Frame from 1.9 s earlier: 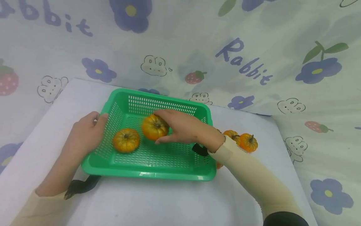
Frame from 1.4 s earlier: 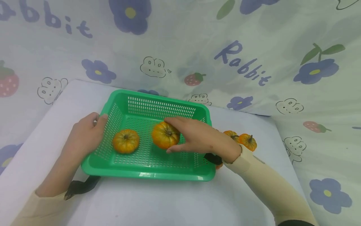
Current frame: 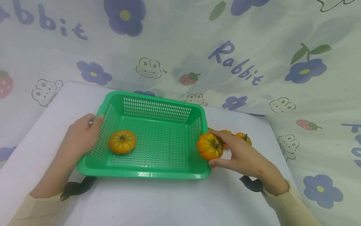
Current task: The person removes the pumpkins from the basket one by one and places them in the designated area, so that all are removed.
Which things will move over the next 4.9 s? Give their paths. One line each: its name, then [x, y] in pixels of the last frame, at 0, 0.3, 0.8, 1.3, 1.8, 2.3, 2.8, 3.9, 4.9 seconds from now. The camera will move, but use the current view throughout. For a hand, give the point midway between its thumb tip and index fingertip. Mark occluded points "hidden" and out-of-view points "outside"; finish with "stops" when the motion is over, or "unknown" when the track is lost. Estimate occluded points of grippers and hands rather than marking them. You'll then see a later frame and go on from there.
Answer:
small orange pumpkin: [210, 146] [221, 146] [229, 149] [230, 153] [230, 154] [230, 155] stops
right hand: [207, 148] [217, 147] [226, 150] [228, 154] [227, 156] [228, 157] [226, 158] [227, 156] [228, 155]

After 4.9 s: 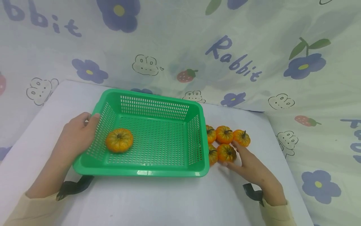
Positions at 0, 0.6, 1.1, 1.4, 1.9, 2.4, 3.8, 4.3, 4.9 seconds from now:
right hand: [226, 152] [206, 137] [165, 137] [143, 140] [112, 136] [114, 140] [116, 143] stops

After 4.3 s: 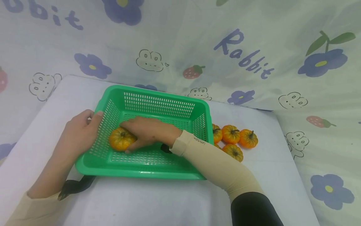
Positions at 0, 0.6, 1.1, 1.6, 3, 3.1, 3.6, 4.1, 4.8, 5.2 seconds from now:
small orange pumpkin: [122, 139] [123, 139] [124, 139] [124, 139] [124, 140] [124, 140] [124, 139] [124, 137] [130, 133] [139, 134]
right hand: [117, 142] [118, 142] [119, 143] [120, 143] [120, 143] [120, 143] [121, 142] [120, 141] [127, 138] [136, 137]

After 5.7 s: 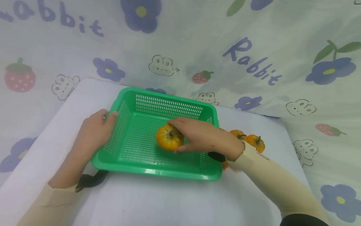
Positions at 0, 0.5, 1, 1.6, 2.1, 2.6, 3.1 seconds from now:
small orange pumpkin: [170, 137] [202, 132] [232, 143] [256, 153] [268, 163] [262, 165] [259, 162]
right hand: [167, 140] [200, 133] [231, 144] [255, 155] [268, 165] [261, 168] [257, 164]

